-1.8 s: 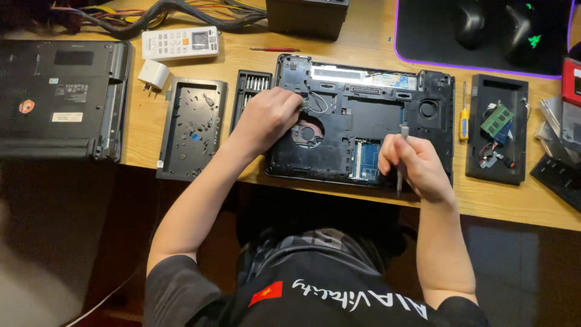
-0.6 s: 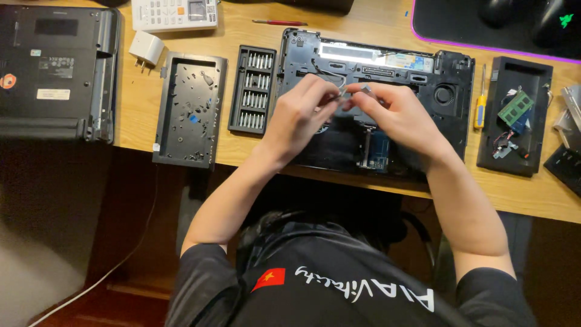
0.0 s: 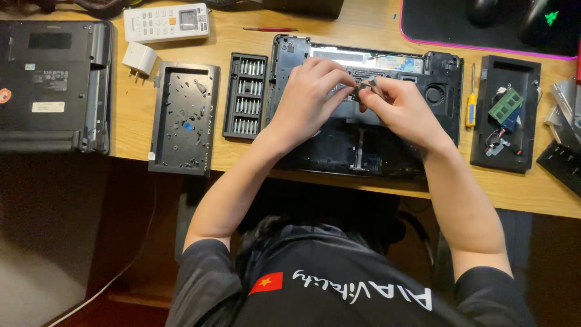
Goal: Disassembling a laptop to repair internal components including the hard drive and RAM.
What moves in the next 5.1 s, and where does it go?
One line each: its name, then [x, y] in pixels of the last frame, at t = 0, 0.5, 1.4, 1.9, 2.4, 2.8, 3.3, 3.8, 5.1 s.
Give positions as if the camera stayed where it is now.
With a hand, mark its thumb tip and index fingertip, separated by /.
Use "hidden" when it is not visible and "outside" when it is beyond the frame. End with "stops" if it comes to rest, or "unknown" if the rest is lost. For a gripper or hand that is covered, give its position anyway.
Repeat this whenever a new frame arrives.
gray precision screwdriver: [376, 88] [382, 85] [439, 96] [449, 154] [419, 173] [423, 176] [417, 181] [426, 182] [531, 104]
small wireless card: [360, 88] [362, 87] [403, 95] [367, 152] [360, 165] [363, 167] [348, 155] [372, 175] [520, 79]
left hand: [350, 92]/[348, 84] [351, 89]/[349, 82] [352, 98]/[357, 71] [375, 155]/[374, 149] [371, 169]/[372, 164] [373, 175]/[374, 169] [363, 160]/[367, 152] [387, 178]/[390, 169] [368, 186]/[384, 167]
right hand: [363, 95]/[366, 108] [364, 89]/[372, 104] [416, 95]/[415, 88] [424, 145]/[416, 141] [394, 172]/[391, 174] [392, 178]/[390, 172] [389, 181]/[387, 181] [403, 177]/[396, 177] [525, 112]/[531, 96]

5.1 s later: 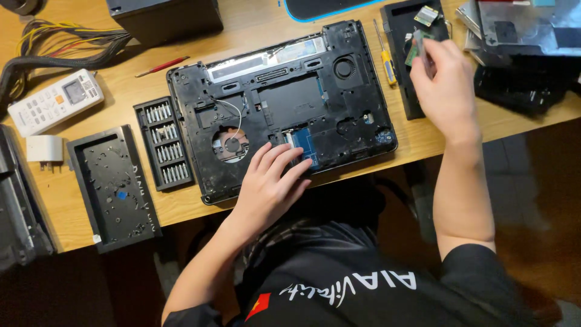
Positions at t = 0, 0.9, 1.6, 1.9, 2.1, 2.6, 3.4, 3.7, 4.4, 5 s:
black Dell laptop: [280, 111] [280, 111] [280, 111] [282, 122] [282, 131] [350, 86] [217, 108] [269, 113] [291, 110] [286, 110]
gray precision screwdriver: [422, 50] [387, 86] [403, 89] [407, 86] [405, 86] [382, 100] [341, 125] [396, 97] [397, 70] [422, 50]
left hand: [304, 182]/[309, 160] [256, 166]/[244, 152] [351, 163]/[352, 132] [356, 177]/[361, 153] [356, 189]/[366, 164] [378, 205]/[379, 161] [208, 205]/[153, 179] [216, 196]/[197, 173] [238, 185]/[265, 195] [234, 190]/[267, 195]
right hand: [419, 59]/[419, 42] [383, 97]/[382, 90] [396, 103]/[392, 103] [399, 93]/[396, 95] [397, 93]/[392, 97] [379, 98]/[370, 92] [341, 116]/[331, 123] [395, 92]/[386, 95] [396, 62]/[389, 74] [420, 43]/[406, 54]

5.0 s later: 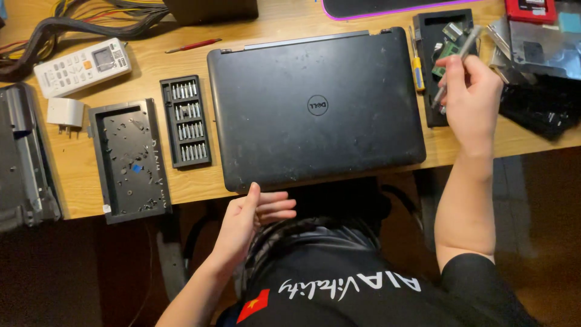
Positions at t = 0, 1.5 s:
gray precision screwdriver: [457, 65] [443, 94]
left hand: [254, 185]/[284, 194] [322, 204]/[322, 187]
right hand: [457, 58]/[440, 68] [346, 178]/[343, 148]

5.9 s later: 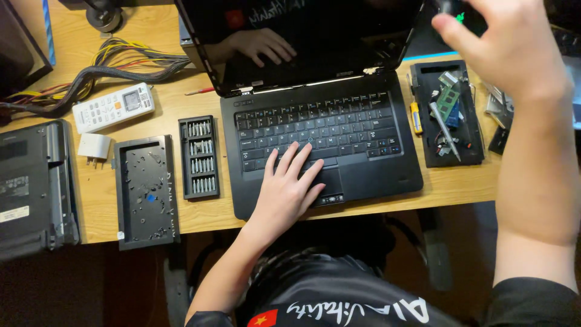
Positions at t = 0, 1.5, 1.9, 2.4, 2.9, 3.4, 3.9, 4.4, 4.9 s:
yellow-handled screwdriver: [415, 112] [415, 112] [415, 112] [415, 112] [415, 112] [424, 123] [433, 134] [441, 128] [460, 108]
left hand: [321, 187]/[319, 161] [308, 213]/[315, 180] [307, 213]/[317, 181] [352, 192]/[352, 176] [363, 197]/[366, 174] [363, 196]/[366, 174] [364, 198]/[369, 175] [364, 200]/[367, 179] [361, 202]/[366, 180]
right hand: [448, 20]/[462, 0] [417, 117]/[427, 113] [415, 106]/[424, 101] [418, 103]/[423, 92] [417, 95]/[422, 87] [416, 114]/[417, 94] [423, 138]/[429, 126] [437, 124]/[446, 121] [461, 99]/[457, 93]

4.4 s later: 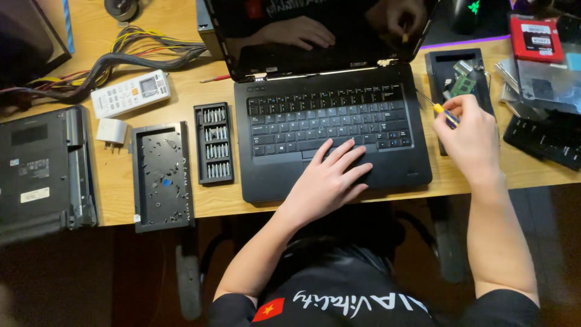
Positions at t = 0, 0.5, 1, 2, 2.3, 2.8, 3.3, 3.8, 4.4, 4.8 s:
yellow-handled screwdriver: [440, 109] [459, 85] [435, 66] [445, 77] [446, 81] [448, 88] [456, 89] [453, 91] [449, 91] [436, 92]
left hand: [363, 188]/[367, 166] [361, 189]/[365, 168] [358, 189]/[364, 166] [362, 191]/[367, 169] [363, 201]/[368, 169] [364, 196]/[367, 169] [396, 125]/[400, 98] [396, 123]/[400, 97] [395, 121]/[403, 92] [394, 118]/[398, 92]
right hand: [440, 114]/[450, 111] [464, 87]/[460, 81] [441, 75]/[434, 72] [450, 86]/[440, 85] [436, 89]/[435, 90] [441, 95]/[440, 97] [435, 97]/[436, 95] [436, 98]/[436, 96] [430, 93]/[431, 96] [423, 97]/[427, 98]

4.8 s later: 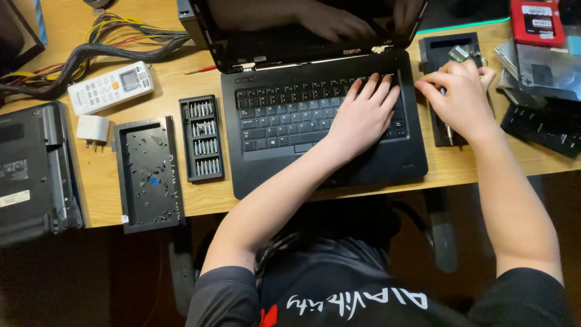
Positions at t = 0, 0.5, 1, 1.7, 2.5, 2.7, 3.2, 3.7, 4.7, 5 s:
black keyboard bezel frame: [316, 72] [316, 72] [316, 72] [318, 64] [317, 67] [316, 65] [317, 66] [320, 66] [323, 49] [342, 40]
left hand: [392, 112]/[396, 84] [386, 114]/[389, 81] [347, 108]/[353, 92] [333, 99]/[334, 96] [334, 110]/[334, 82] [333, 110]/[332, 82] [333, 111]/[331, 84] [317, 112]/[319, 101] [320, 113]/[317, 91] [321, 112]/[319, 86]
right hand: [422, 88]/[425, 89] [422, 92]/[428, 93] [419, 85]/[425, 89] [404, 87]/[413, 85] [402, 55]/[409, 49] [400, 56]/[414, 58] [403, 55]/[410, 54] [405, 48]/[408, 51] [419, 29]/[417, 45] [466, 24]/[458, 49]

